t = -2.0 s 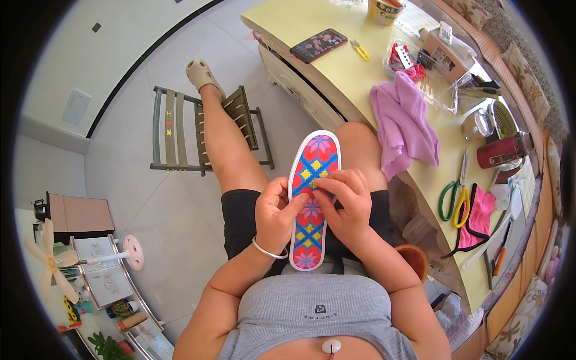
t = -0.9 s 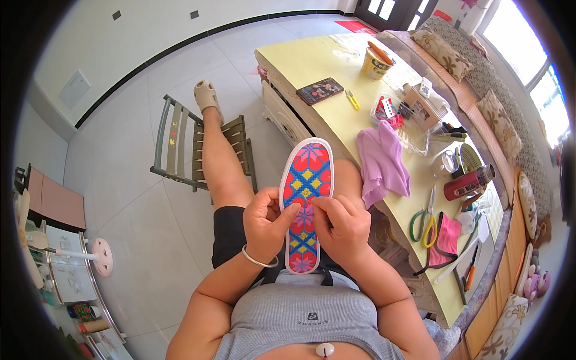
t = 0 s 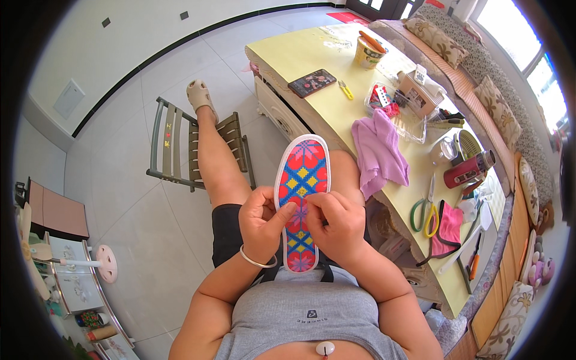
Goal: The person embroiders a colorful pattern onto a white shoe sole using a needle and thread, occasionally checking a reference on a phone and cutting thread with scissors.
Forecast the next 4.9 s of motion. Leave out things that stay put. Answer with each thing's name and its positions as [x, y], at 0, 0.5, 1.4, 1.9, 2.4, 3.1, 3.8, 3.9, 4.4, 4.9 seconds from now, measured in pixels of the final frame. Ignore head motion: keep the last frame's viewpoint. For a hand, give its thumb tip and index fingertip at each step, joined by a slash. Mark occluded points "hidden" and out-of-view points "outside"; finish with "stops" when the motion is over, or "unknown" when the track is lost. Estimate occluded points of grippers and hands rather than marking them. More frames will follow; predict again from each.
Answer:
colorful embroidered insole: [301, 202] [302, 202] [283, 188] [272, 183] [274, 183] [276, 190] [274, 194] stops
left hand: [291, 204]/[284, 197] [294, 206]/[287, 199] [275, 187]/[269, 187] [261, 182]/[255, 178] [263, 180]/[258, 176] [264, 185]/[259, 181] [266, 189]/[260, 185] stops
right hand: [312, 205]/[314, 203] [313, 205]/[313, 204] [302, 184]/[304, 168] [319, 112]/[315, 105] [322, 108]/[319, 103] [308, 98]/[308, 86] [325, 97]/[334, 84] stops

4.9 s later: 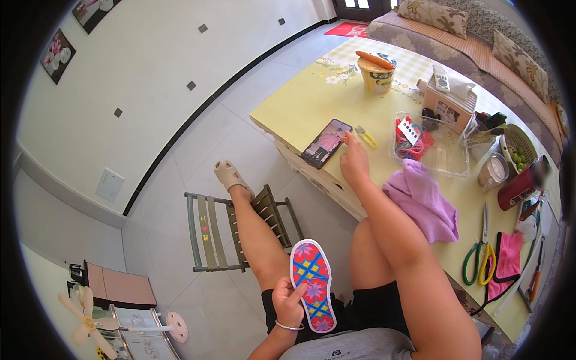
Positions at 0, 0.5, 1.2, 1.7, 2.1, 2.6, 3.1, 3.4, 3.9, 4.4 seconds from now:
right hand: [348, 154]/[347, 133] [348, 154]/[348, 133] [348, 154]/[347, 134] [348, 154]/[348, 134] [348, 154]/[349, 134] [350, 152]/[352, 133] [349, 152]/[350, 135] [349, 149]/[351, 134] [348, 145]/[345, 140] [349, 142]/[345, 141]

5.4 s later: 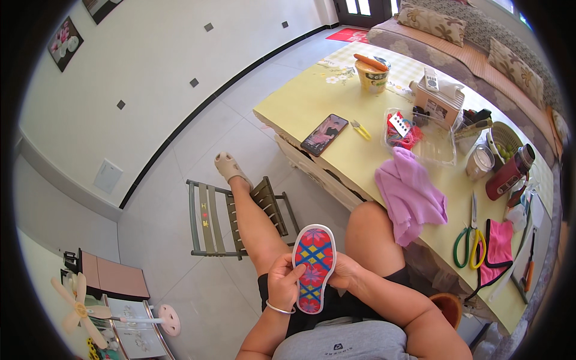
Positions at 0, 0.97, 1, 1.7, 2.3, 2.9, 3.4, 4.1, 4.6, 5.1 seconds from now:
colorful embroidered insole: [313, 268] [322, 271] [323, 272] [320, 275] [293, 281] [292, 282] [322, 277] [323, 273] [322, 271] [316, 268]
needle with blue thread: hidden hidden hidden hidden [305, 270] [303, 271] [309, 268] [316, 263] [310, 274] [330, 261]
left hand: [304, 265]/[300, 257] [312, 268]/[310, 263] [313, 267]/[310, 263] [310, 271]/[309, 266] [285, 259]/[306, 264] [271, 261]/[305, 265] [308, 269]/[307, 263] [313, 270]/[308, 267] [316, 271]/[311, 268] [304, 266]/[300, 263]
right hand: [313, 256]/[304, 254] [328, 247]/[314, 248] [330, 246]/[315, 247] [344, 240]/[342, 242] [316, 270]/[316, 270] [313, 272]/[311, 273] [324, 267]/[319, 260] [325, 265]/[324, 262] [322, 273]/[323, 271] [336, 264]/[335, 261]

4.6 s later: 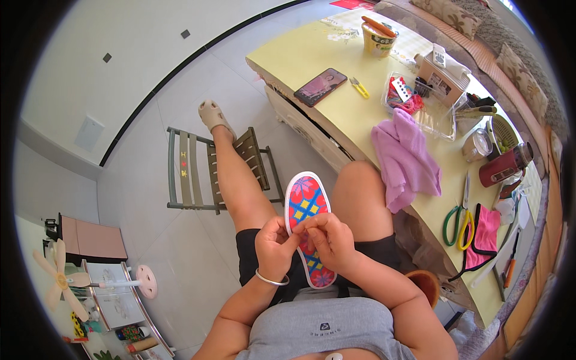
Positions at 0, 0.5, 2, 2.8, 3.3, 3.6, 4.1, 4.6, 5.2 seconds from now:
colorful embroidered insole: [309, 229] [302, 225] [304, 225] [310, 238] [310, 238] [281, 238] [269, 240] [270, 241] [310, 237]
needle with blue thread: [296, 230] [320, 217] hidden hidden hidden [326, 209] [287, 229] [287, 229] hidden
left hand: [302, 229]/[296, 225] [290, 221]/[285, 219] [300, 233]/[292, 234] [296, 234]/[292, 223] [297, 230]/[297, 217] [279, 217]/[301, 208] [269, 216]/[294, 210] [264, 217]/[294, 211] [295, 227]/[295, 216]
right hand: [309, 231]/[310, 229] [327, 221]/[327, 218] [307, 233]/[313, 232] [310, 223]/[303, 224] [330, 206]/[325, 212] [332, 210]/[331, 210] [298, 229]/[298, 231] [298, 229]/[298, 229] [314, 225]/[309, 213]

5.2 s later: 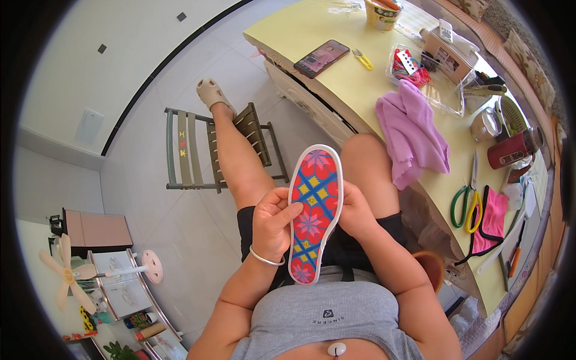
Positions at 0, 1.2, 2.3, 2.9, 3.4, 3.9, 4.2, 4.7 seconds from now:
colorful embroidered insole: [312, 214] [304, 205] [304, 201] [307, 211] [312, 212] [287, 210] [274, 217] [272, 219]
needle with blue thread: hidden [311, 194] hidden hidden hidden [322, 197] [293, 201] [288, 207]
left hand: [296, 204]/[295, 192] [292, 199]/[284, 199] [299, 206]/[290, 208] [290, 204]/[284, 194] [297, 204]/[293, 194] [278, 199]/[285, 193] [268, 191]/[289, 196] [282, 197]/[287, 207]
right hand: [316, 201]/[311, 188] [316, 201]/[319, 198] [308, 208]/[312, 206] [313, 197]/[308, 197] [317, 186]/[310, 187] [335, 178]/[334, 182] [302, 205]/[301, 201] [298, 209]/[299, 207]

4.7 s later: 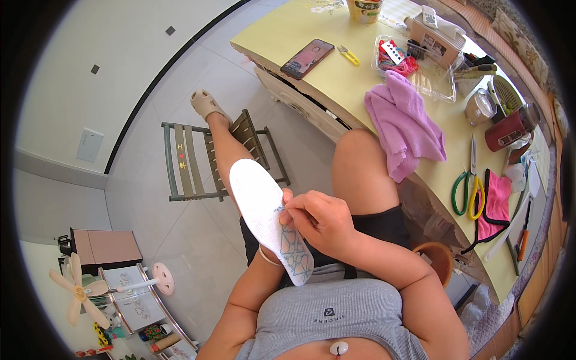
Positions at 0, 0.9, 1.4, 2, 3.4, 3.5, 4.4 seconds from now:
colorful embroidered insole: [269, 222] [297, 219] [304, 210] [311, 210] [304, 203] [304, 202] [306, 210]
needle with blue thread: [282, 209] hidden hidden [295, 201] [301, 197] [301, 199] hidden
left hand: [277, 200]/[283, 209] [286, 202]/[297, 196] [288, 198]/[287, 192] [296, 203]/[289, 204] [292, 202]/[284, 204] [294, 205]/[286, 208] [288, 207]/[281, 200]
right hand: [292, 210]/[293, 208] [303, 204]/[301, 201] [324, 181]/[322, 170] [302, 204]/[303, 201] [310, 203]/[310, 201] [311, 205]/[311, 204] [311, 194]/[305, 192]

